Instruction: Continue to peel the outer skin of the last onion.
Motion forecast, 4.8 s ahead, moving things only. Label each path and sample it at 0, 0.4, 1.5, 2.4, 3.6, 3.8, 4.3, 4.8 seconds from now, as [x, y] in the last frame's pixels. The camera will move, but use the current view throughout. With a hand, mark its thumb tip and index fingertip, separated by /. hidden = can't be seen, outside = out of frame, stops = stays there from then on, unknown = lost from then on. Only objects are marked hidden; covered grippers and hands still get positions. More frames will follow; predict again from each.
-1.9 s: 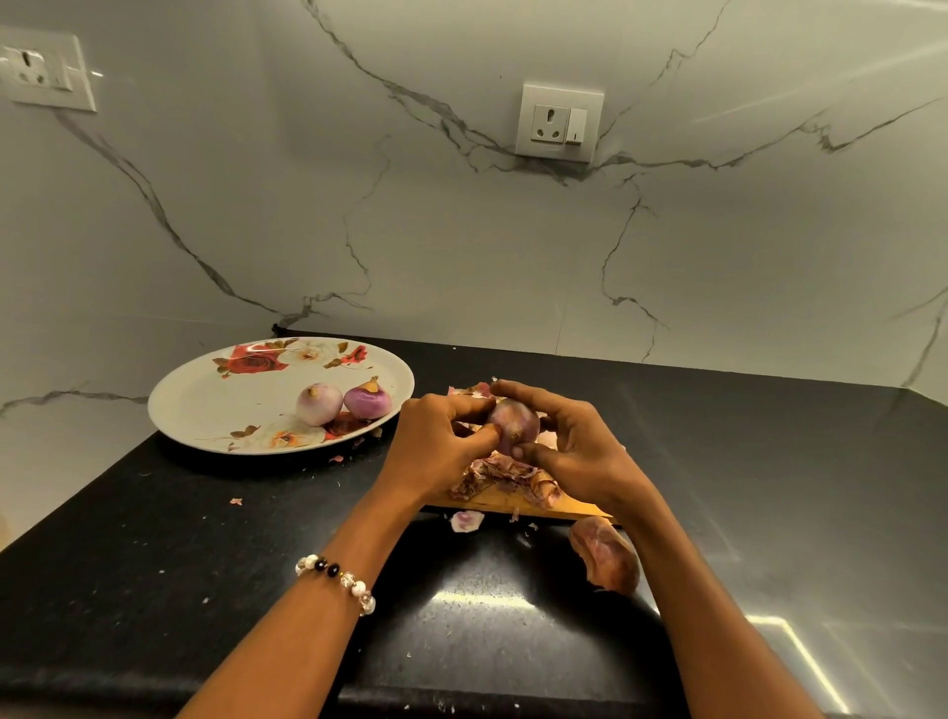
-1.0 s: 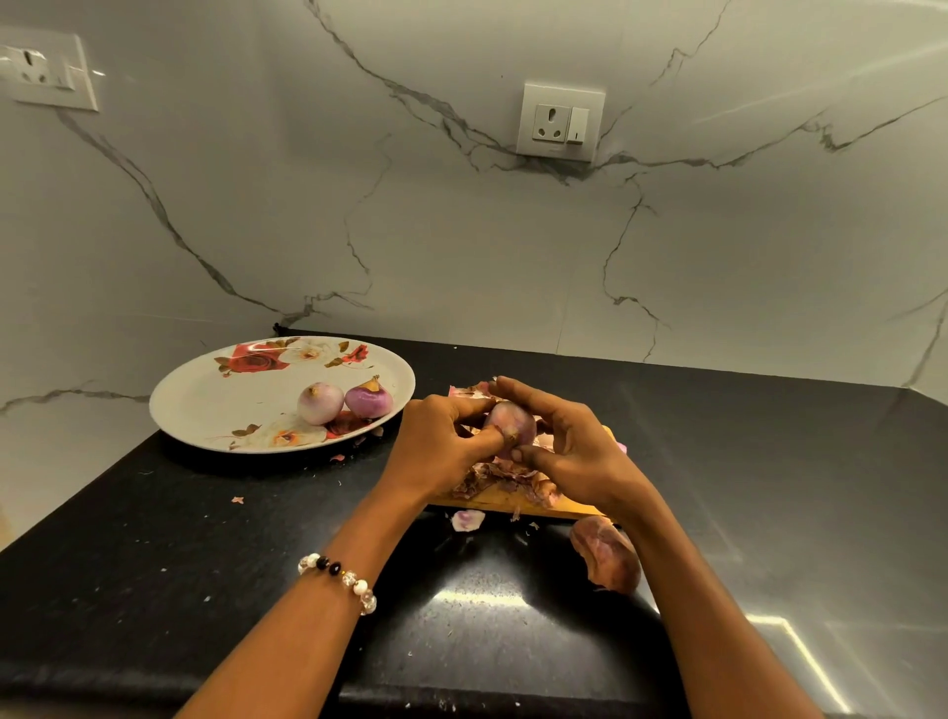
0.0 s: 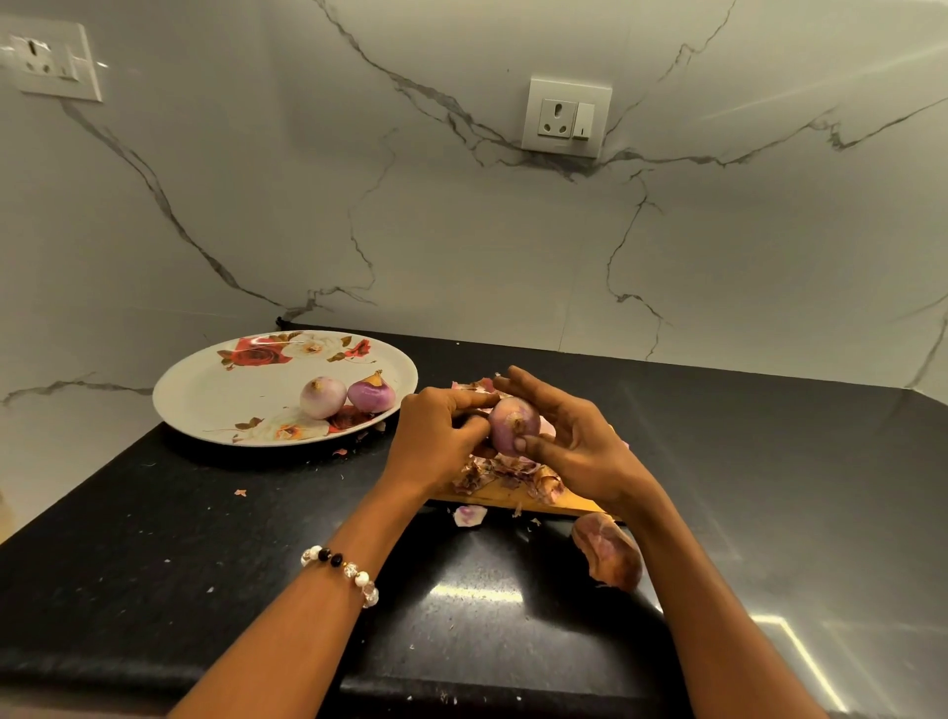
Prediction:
small red onion: [512, 426] [523, 420] [521, 426] [522, 434] [522, 419] [523, 416] [533, 411] [526, 419]
left hand: [485, 413]/[493, 384] [509, 407]/[501, 380] [510, 420]/[509, 385] [497, 420]/[506, 394] [498, 415]/[491, 418] [491, 407]/[485, 409] [505, 393]/[499, 378] [494, 412]/[501, 387]
right hand: [521, 448]/[516, 373] [530, 442]/[525, 366] [516, 456]/[517, 369] [516, 460]/[512, 378] [510, 444]/[523, 358] [514, 445]/[523, 357] [531, 440]/[532, 360] [517, 444]/[524, 360]

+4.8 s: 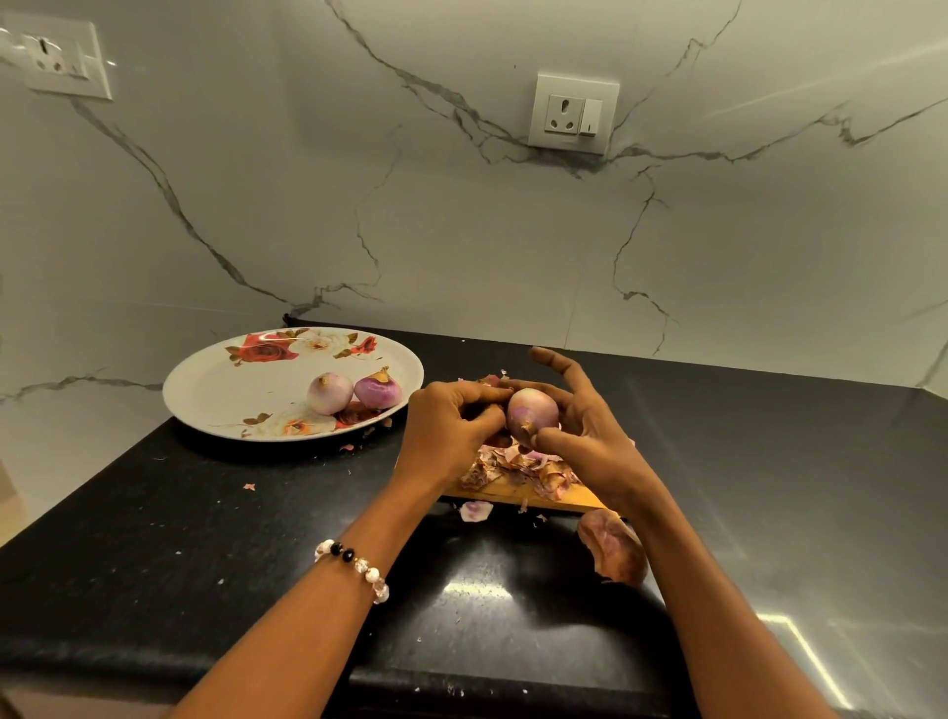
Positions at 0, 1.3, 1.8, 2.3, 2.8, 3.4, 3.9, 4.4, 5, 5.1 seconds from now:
small red onion: [532, 415] [535, 401] [548, 397] [542, 398] [536, 400] [547, 391] [536, 399] [549, 392] [558, 388] [549, 395]
left hand: [500, 408]/[507, 383] [504, 400]/[499, 404] [517, 390]/[511, 368] [518, 409]/[514, 394] [519, 406]/[504, 407] [523, 394]/[515, 387] [515, 402]/[508, 401] [496, 390]/[492, 396] [502, 372]/[495, 369] [513, 378]/[512, 356]
right hand: [523, 440]/[530, 357] [528, 429]/[546, 340] [548, 411]/[557, 339] [526, 416]/[552, 339] [522, 421]/[548, 337] [537, 419]/[564, 333] [525, 430]/[552, 335] [549, 419]/[566, 326] [571, 398]/[558, 346] [563, 404]/[542, 362]

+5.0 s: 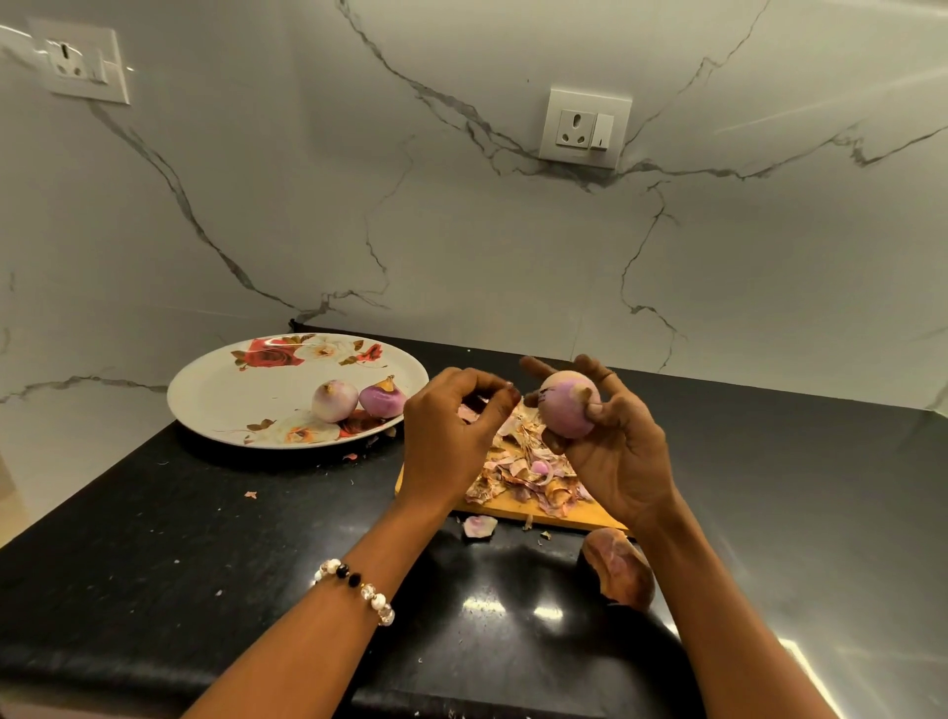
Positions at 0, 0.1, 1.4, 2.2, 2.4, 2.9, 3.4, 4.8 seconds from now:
small red onion: [567, 403] [557, 410] [545, 424] [547, 421] [541, 424] [545, 411] [542, 413] [538, 425]
left hand: [511, 386]/[503, 382] [521, 392]/[521, 369] [518, 409]/[516, 389] [518, 408]/[518, 390] [512, 410]/[514, 398] [491, 402]/[483, 404] [514, 396]/[510, 375] [505, 410]/[508, 389]
right hand: [580, 414]/[568, 360] [572, 420]/[551, 376] [558, 422]/[528, 391] [562, 418]/[532, 389] [552, 420]/[525, 391] [567, 416]/[545, 376] [559, 405]/[540, 383] [558, 417]/[529, 396]

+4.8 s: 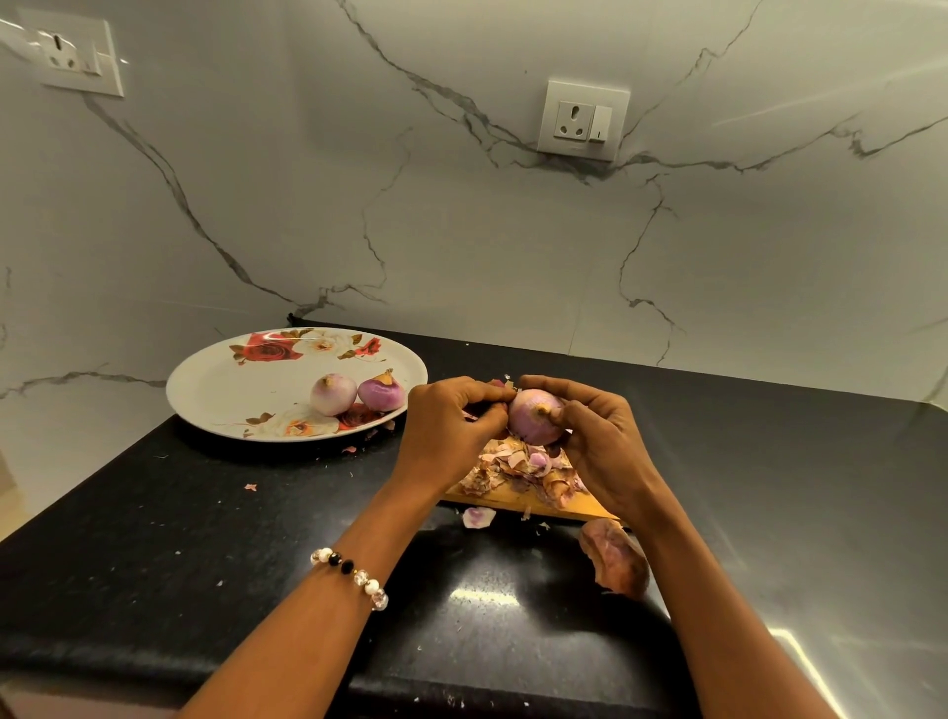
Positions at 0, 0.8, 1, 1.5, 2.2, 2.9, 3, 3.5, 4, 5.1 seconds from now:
small red onion: [536, 417] [528, 408] [527, 407] [552, 393] [537, 426] [538, 433] [538, 433] [540, 422] stops
left hand: [504, 403]/[506, 381] [507, 406]/[492, 402] [499, 394]/[484, 394] [466, 389]/[463, 373] [514, 420]/[522, 394] [515, 424]/[522, 400] [515, 423]/[521, 400] [517, 413]/[518, 387] [511, 414]/[499, 408] [514, 407]/[515, 385]
right hand: [556, 409]/[527, 388] [534, 402]/[525, 374] [539, 406]/[526, 375] [577, 391]/[551, 365] [546, 412]/[527, 394] [556, 420]/[522, 405] [554, 420]/[521, 406] [554, 411]/[527, 396] [539, 411]/[519, 392] [537, 414]/[532, 391]

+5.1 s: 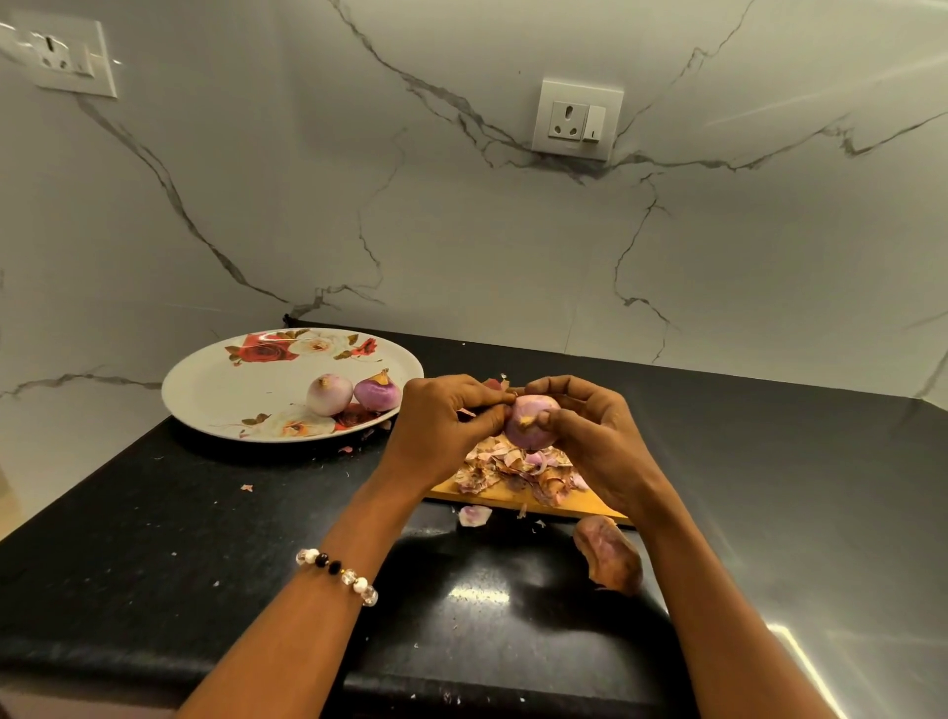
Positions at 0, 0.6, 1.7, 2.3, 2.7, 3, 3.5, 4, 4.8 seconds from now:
small red onion: [532, 422] [534, 425] [545, 403] [534, 419] [533, 423] [535, 414] [541, 406] [549, 404] [541, 411]
left hand: [509, 406]/[510, 384] [513, 413]/[513, 389] [464, 394]/[460, 386] [508, 422]/[511, 397] [501, 424]/[509, 404] [496, 398]/[503, 390] [497, 398]/[499, 399] [515, 394]/[512, 393] [511, 414]/[514, 407]
right hand: [532, 413]/[527, 390] [543, 408]/[524, 395] [561, 397]/[540, 374] [546, 407]/[525, 386] [547, 410]/[522, 389] [548, 401]/[528, 381] [557, 398]/[547, 377] [571, 390]/[546, 373] [561, 393]/[538, 383]

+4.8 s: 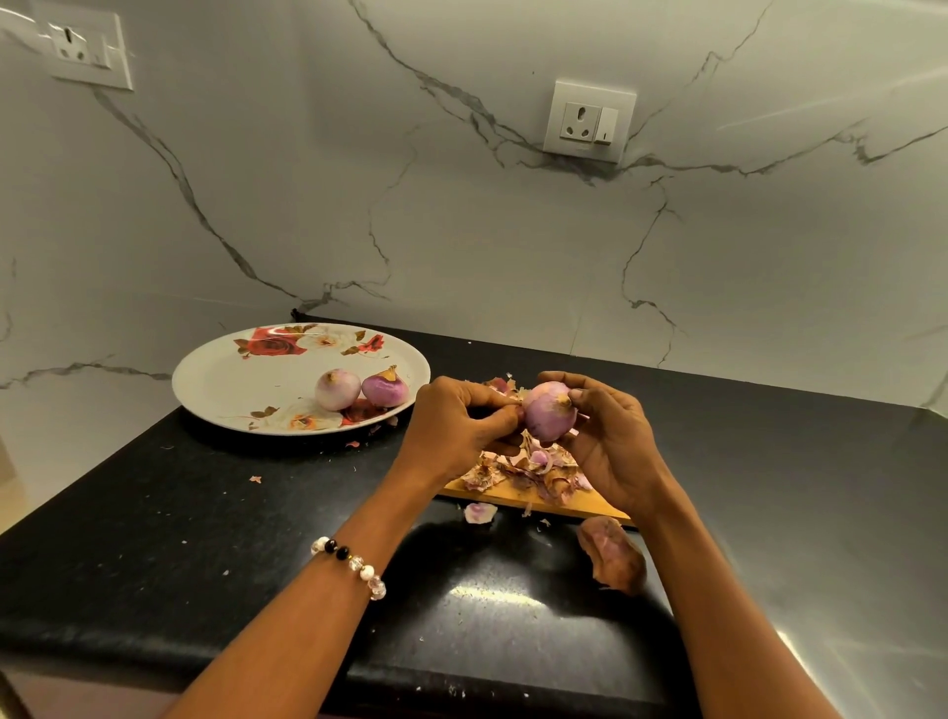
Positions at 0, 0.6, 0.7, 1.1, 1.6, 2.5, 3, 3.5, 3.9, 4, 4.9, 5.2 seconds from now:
small red onion: [548, 411] [542, 418] [539, 423] [539, 432] [534, 439] [535, 434] [563, 399] [543, 419] [545, 417] [542, 419] [543, 413] [558, 402]
left hand: [518, 413]/[522, 406] [517, 409]/[517, 387] [517, 417]/[518, 394] [513, 421]/[521, 397] [521, 424]/[522, 401] [510, 417]/[516, 400] [487, 404]/[491, 390] [521, 418]/[520, 399] [521, 418]/[520, 397] [521, 422]/[520, 400] [515, 408]/[512, 401] [505, 410]/[503, 413]
right hand: [569, 393]/[547, 383] [555, 401]/[532, 385] [551, 406]/[529, 388] [549, 412]/[525, 396] [538, 420]/[518, 400] [544, 415]/[522, 395] [585, 391]/[556, 361] [559, 407]/[539, 378] [561, 405]/[541, 377] [557, 409]/[538, 378] [560, 403]/[545, 371] [582, 387]/[556, 356]

